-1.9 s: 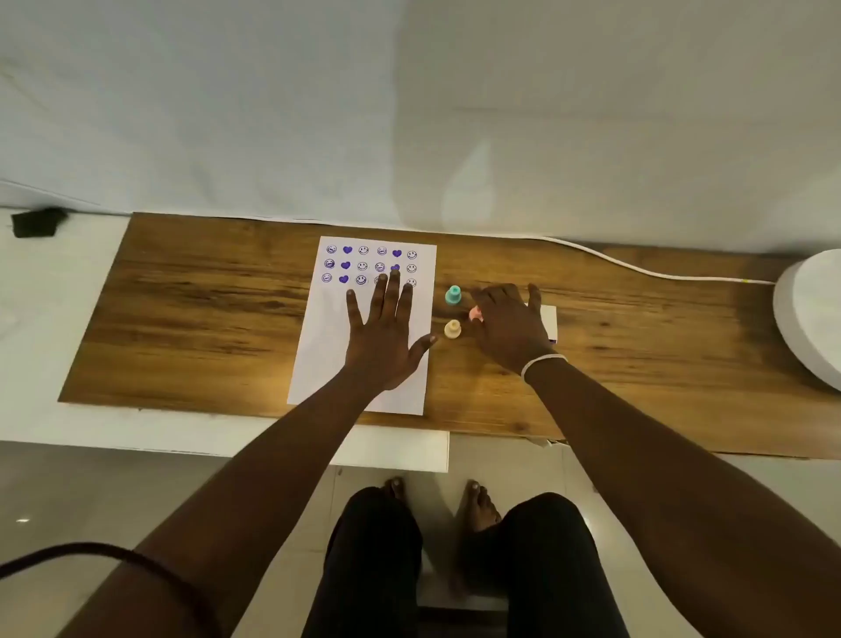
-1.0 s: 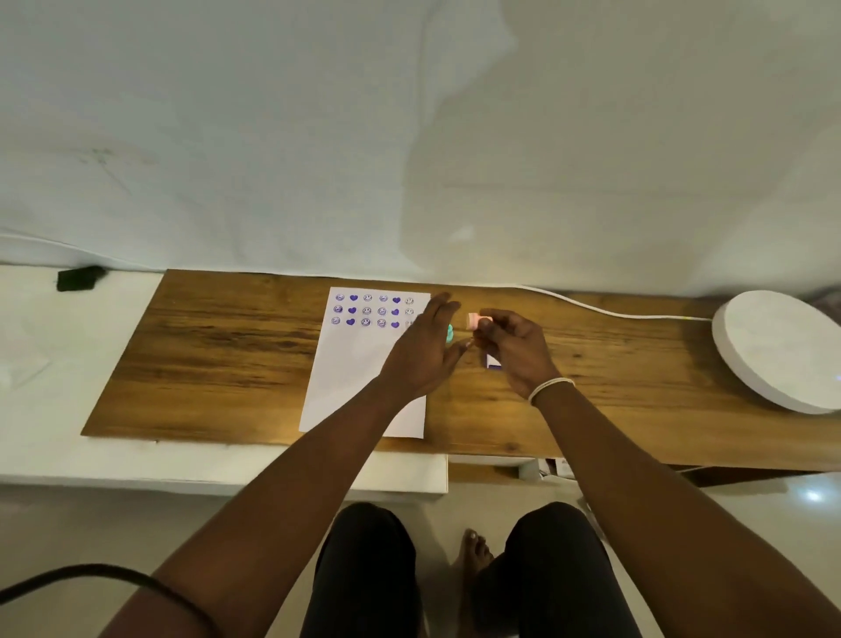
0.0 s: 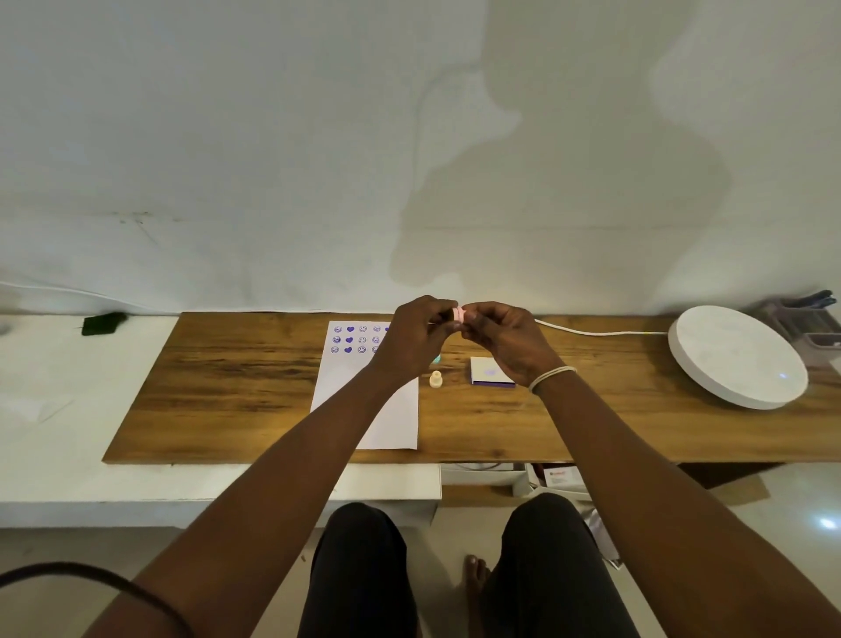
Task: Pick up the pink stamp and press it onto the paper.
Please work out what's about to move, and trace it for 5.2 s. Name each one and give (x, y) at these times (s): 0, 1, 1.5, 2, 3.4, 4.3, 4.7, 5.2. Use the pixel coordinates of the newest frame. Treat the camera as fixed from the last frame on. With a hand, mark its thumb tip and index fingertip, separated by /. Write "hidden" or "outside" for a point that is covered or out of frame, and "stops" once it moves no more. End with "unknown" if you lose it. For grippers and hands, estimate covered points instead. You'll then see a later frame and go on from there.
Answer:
pink stamp: (461, 314) (466, 344) (466, 353) (482, 357) hidden (517, 358) (529, 344) (511, 344)
pink stamp cap: (456, 314) (422, 350) (410, 363) (440, 401) stops
left hand: (455, 320)/(453, 307) (409, 349)/(407, 335) (417, 366)/(415, 352) (441, 405)/(437, 397) (480, 382)/(483, 347) (486, 379)/(484, 357) (481, 348)/(480, 345) (468, 330)/(467, 322)
right hand: (470, 317)/(461, 310) (467, 345)/(462, 340) (462, 359)/(462, 348) (479, 360)/(478, 352) (503, 386)/(502, 351) (505, 388)/(505, 361) (531, 343)/(521, 338) (516, 345)/(507, 340)

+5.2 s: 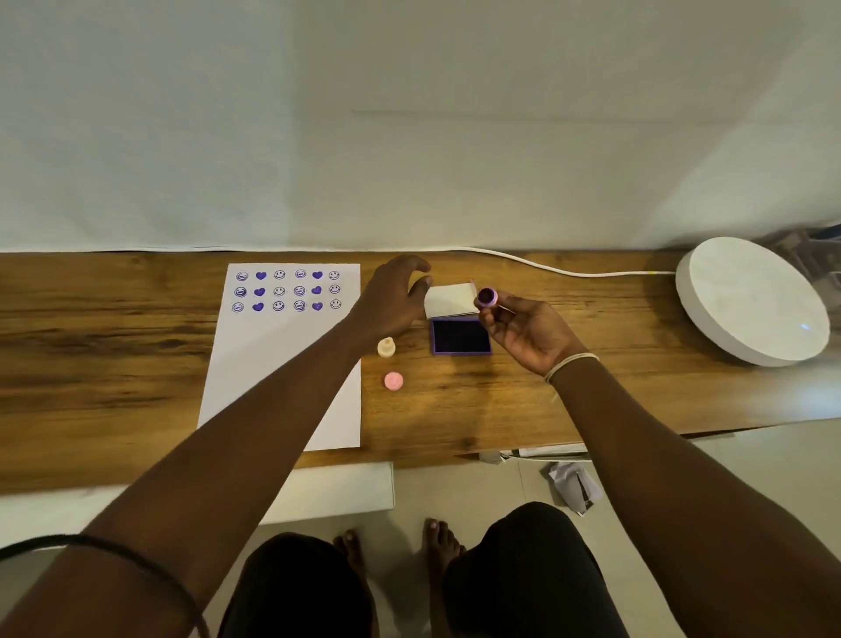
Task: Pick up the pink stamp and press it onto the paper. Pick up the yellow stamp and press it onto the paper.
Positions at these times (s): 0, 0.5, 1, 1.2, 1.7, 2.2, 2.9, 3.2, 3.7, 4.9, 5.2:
pink stamp: (488, 299) (456, 330) (458, 329) (457, 330) (458, 331) (316, 272) (249, 317) (250, 322) (252, 321) (312, 258) (443, 267)
left hand: (428, 279)/(426, 267) (280, 358)/(242, 339) (300, 378)/(248, 357) (303, 376)/(252, 356) (292, 378)/(244, 350) (280, 372)/(242, 350) (276, 383)/(243, 360) (275, 383)/(244, 362) (275, 383)/(244, 362) (273, 386)/(243, 363) (287, 362)/(260, 335)
right hand: (496, 300)/(483, 293) (458, 330)/(458, 329) (463, 327)/(462, 328) (462, 330)/(462, 332) (463, 334)/(461, 329) (323, 275)/(308, 275) (245, 313)/(249, 302) (247, 318)/(249, 307) (249, 318)/(252, 307) (317, 266)/(317, 260) (446, 275)/(449, 275)

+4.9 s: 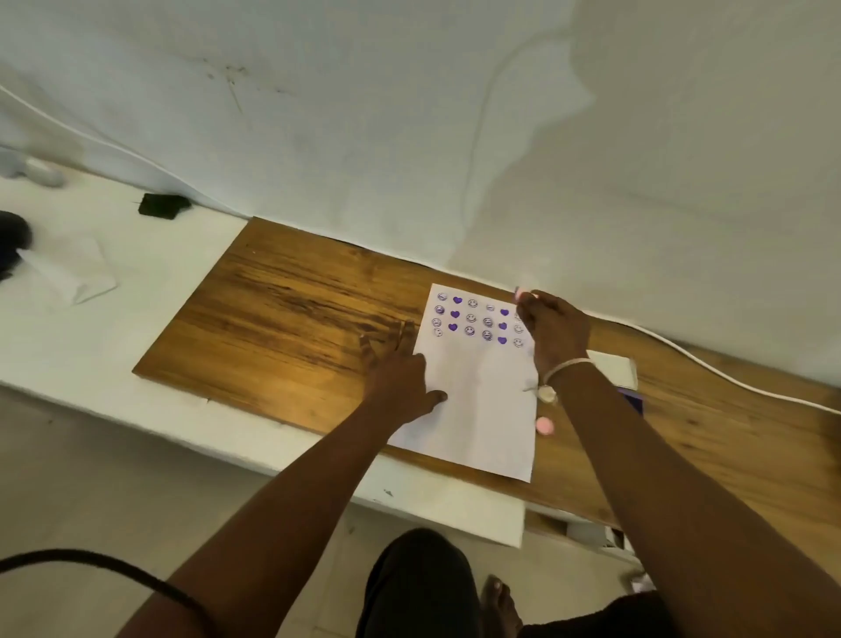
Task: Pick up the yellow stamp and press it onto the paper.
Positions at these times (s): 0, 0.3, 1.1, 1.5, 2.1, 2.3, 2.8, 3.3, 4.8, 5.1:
pink stamp: (522, 295) (642, 339) (641, 394) (625, 392) (618, 401) (619, 390) (638, 382) (642, 382) (621, 364) (579, 370)
pink stamp cap: (544, 425) (544, 425) (548, 430) (549, 427) (558, 416) (598, 384) (619, 377) (624, 375) (608, 361) hidden
left hand: (447, 391)/(420, 362) (471, 376)/(450, 345) (572, 412)/(557, 394) (560, 410)/(548, 397) (576, 414)/(562, 406) (612, 387)/(601, 375) (629, 384)/(621, 367) (630, 385)/(625, 367) (605, 371)/(615, 349) (537, 381)/(527, 338)
right hand: (524, 303)/(526, 298) (643, 347)/(648, 348) (644, 397)/(640, 385) (618, 398)/(620, 381) (616, 412)/(618, 388) (621, 401)/(624, 385) (639, 391)/(636, 372) (640, 391)/(639, 372) (625, 366)/(615, 356) (576, 372)/(579, 364)

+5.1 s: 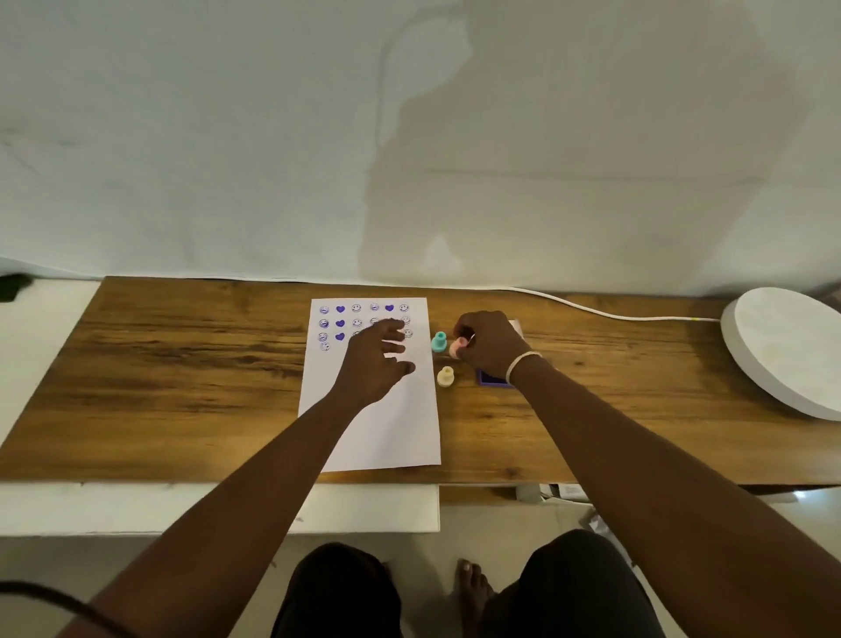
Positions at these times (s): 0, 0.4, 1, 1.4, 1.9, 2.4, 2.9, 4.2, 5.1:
pink stamp: (459, 346) (445, 360) stops
yellow stamp: (445, 376) (445, 376) (444, 371) (458, 356) (496, 332) (521, 355) (504, 365) (353, 334) (349, 342)
yellow stamp cap: hidden hidden hidden (452, 357) (489, 333) (431, 370) (350, 393) hidden hidden
left hand: (415, 368)/(400, 329) (394, 387)/(377, 355) (405, 402)/(394, 373) (455, 380)/(446, 348) (495, 346)/(493, 326) (442, 384)/(429, 369) (362, 405)/(349, 392) (337, 398)/(331, 384) (336, 399)/(334, 380)
right hand: (454, 348)/(457, 340) (447, 360)/(451, 355) (432, 373)/(451, 367) (470, 351)/(462, 349) (507, 329)/(493, 332) (519, 357)/(523, 345) (506, 364)/(507, 365) (357, 342)/(355, 328) (360, 344)/(347, 334)

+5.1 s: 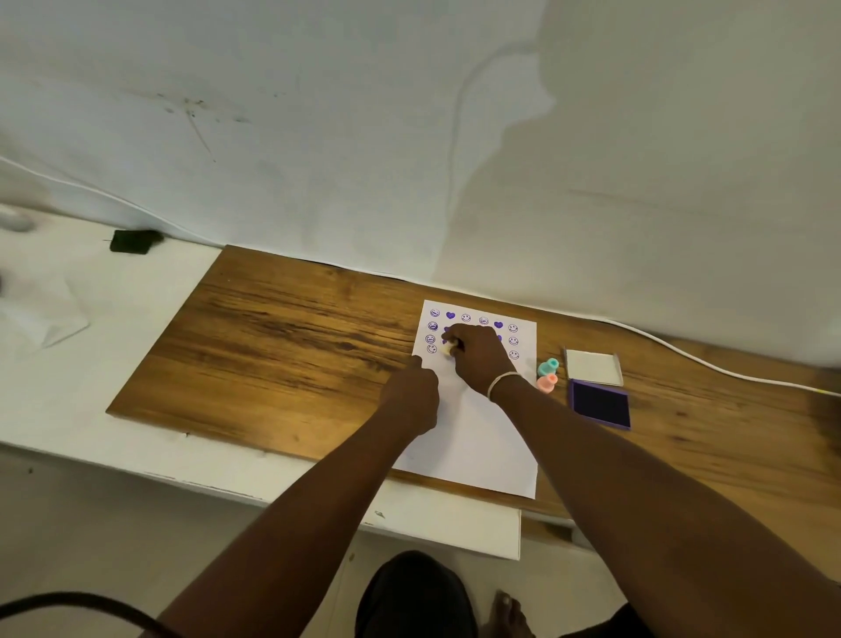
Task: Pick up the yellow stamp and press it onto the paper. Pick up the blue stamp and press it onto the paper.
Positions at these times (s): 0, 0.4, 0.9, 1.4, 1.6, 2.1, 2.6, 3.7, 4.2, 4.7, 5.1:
yellow stamp: (449, 347) (446, 350) (446, 356) (486, 301) (531, 325) (560, 382) (573, 391) (585, 421) (565, 409) stops
yellow stamp cap: hidden hidden hidden hidden hidden (525, 368) (563, 387) hidden hidden hidden hidden
left hand: (434, 401)/(431, 382) (434, 401)/(429, 388) (433, 401)/(430, 383) (434, 398)/(432, 380) (434, 396)/(429, 377) (536, 388)/(530, 362) (566, 402)/(558, 383) (504, 437)/(473, 374) (472, 402)/(453, 352) (480, 401)/(463, 356) (485, 403)/(466, 356)
right hand: (459, 351)/(446, 338) (456, 354)/(441, 345) (457, 361)/(440, 345) (489, 314)/(487, 300) (533, 340)/(533, 330) (572, 390)/(558, 375) (588, 402)/(574, 385) (576, 423)/(580, 414) (560, 408)/(562, 399) (553, 366)/(567, 367) (541, 352)/(555, 358)

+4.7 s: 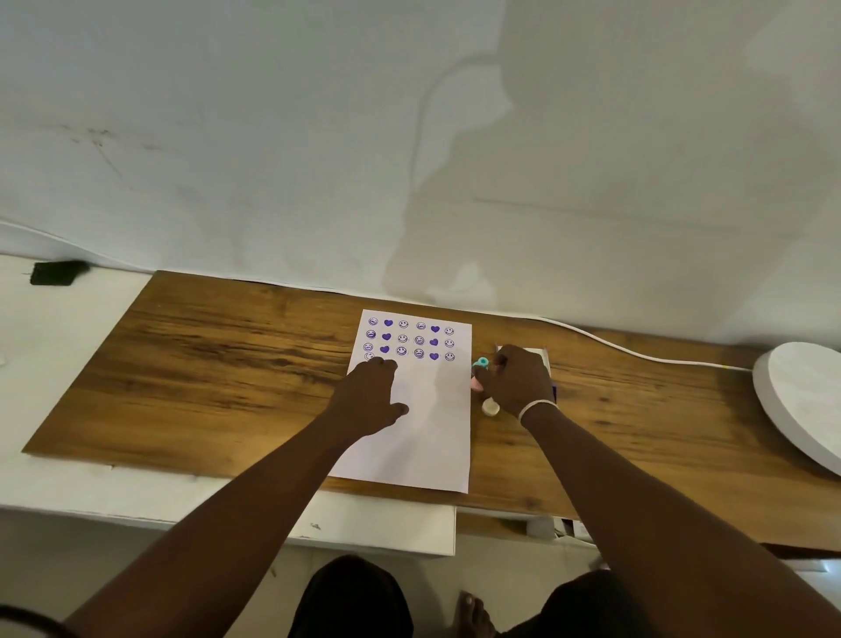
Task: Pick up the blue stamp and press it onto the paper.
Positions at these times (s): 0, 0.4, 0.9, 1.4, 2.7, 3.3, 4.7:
blue stamp: (480, 364) (475, 370) (475, 347) (486, 363) (531, 388) (537, 348) (396, 361)
blue stamp cap: hidden hidden (467, 344) (479, 361) (447, 367) (471, 359) hidden
left hand: (409, 405)/(393, 362) (414, 405)/(396, 362) (453, 364)/(442, 334) (483, 372)/(484, 352) (456, 374)/(445, 360) (477, 373)/(469, 353) (361, 399)/(354, 384)
right hand: (478, 365)/(493, 364) (469, 353)/(483, 357) (482, 341)/(473, 340) (496, 361)/(484, 361) (531, 391)/(529, 381) (541, 354)/(539, 349) (401, 362)/(401, 357)

